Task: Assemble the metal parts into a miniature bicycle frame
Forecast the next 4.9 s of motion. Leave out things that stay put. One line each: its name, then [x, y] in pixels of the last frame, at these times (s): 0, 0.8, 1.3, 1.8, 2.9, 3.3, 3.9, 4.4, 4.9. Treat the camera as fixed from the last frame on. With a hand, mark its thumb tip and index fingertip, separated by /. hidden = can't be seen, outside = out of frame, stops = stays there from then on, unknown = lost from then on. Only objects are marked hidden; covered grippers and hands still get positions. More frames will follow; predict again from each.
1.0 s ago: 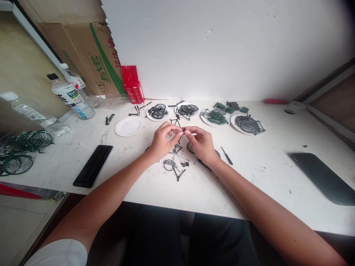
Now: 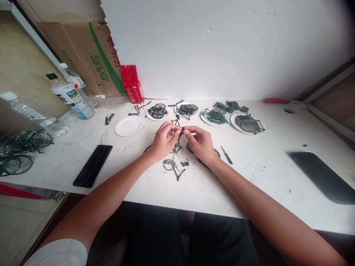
black miniature bicycle frame with saddle: [177, 125] [178, 125] [176, 125] [175, 124] [175, 123] [171, 123] [166, 123] [165, 122] [168, 124]
small black-handled screwdriver: [227, 156] [227, 156] [227, 156] [227, 156] [227, 156] [227, 156] [211, 136] [200, 123] [198, 134]
right hand: [184, 130]/[182, 130] [184, 130]/[182, 130] [185, 131]/[182, 130] [186, 132]/[182, 132] [186, 132]/[184, 130] [196, 129]/[196, 129] [227, 149]/[231, 153] [199, 125]/[197, 124] [194, 135]/[190, 133]

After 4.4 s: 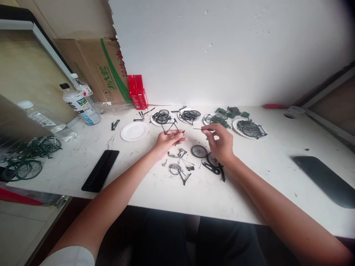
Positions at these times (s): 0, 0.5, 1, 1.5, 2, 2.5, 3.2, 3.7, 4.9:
black miniature bicycle frame with saddle: [170, 128] [173, 130] [174, 131] [175, 131] [177, 131] [178, 131] [178, 132] [179, 132] [182, 134]
small black-handled screwdriver: [205, 129] [204, 139] [203, 140] [201, 141] [200, 141] [197, 143] [195, 144] [195, 142] [197, 141]
right hand: [203, 130]/[201, 129] [199, 140]/[194, 138] [198, 141]/[194, 139] [195, 142]/[191, 139] [195, 142]/[192, 140] [193, 143]/[189, 141] [194, 144]/[189, 142] [196, 143]/[189, 140] [195, 140]/[199, 147]

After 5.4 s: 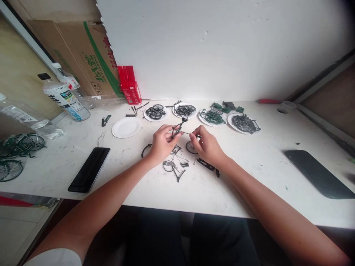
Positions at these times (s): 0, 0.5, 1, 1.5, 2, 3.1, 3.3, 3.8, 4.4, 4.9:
right hand: [190, 135]/[194, 138] [190, 135]/[193, 138] [190, 134]/[191, 137] [192, 133]/[192, 143] [190, 134]/[195, 142] [190, 134]/[190, 143] [187, 137]/[185, 143] [189, 134]/[185, 148] [187, 137]/[191, 140] [187, 138]/[192, 142]

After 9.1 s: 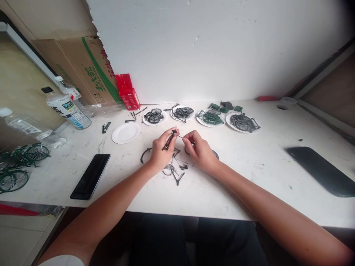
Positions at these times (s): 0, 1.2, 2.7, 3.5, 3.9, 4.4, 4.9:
black miniature bicycle frame with saddle: [169, 140] [168, 139] [164, 133] stops
left hand: [179, 138]/[179, 129] [178, 138]/[179, 131] [179, 138]/[183, 134] [178, 139]/[184, 135] stops
right hand: [184, 139]/[186, 142] [183, 140]/[185, 143] [190, 133]/[192, 146] [190, 134]/[193, 147] [190, 134]/[193, 148] [193, 134]/[195, 149] [193, 135]/[195, 148]

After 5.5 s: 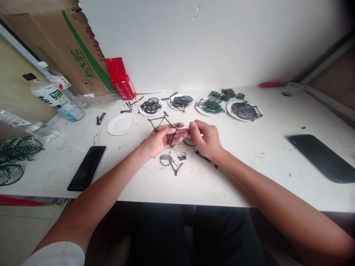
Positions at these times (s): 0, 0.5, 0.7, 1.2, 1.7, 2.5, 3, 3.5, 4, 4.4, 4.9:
left hand: [176, 130]/[182, 126] [176, 131]/[182, 127] [175, 131]/[183, 126] [177, 132]/[183, 127] [179, 132]/[184, 128] [177, 128]/[179, 124] stops
right hand: [191, 123]/[193, 138] [190, 124]/[193, 138] [191, 123]/[193, 138] [190, 123]/[193, 138] [190, 123]/[195, 138] [182, 129]/[184, 131] [181, 131]/[183, 132] stops

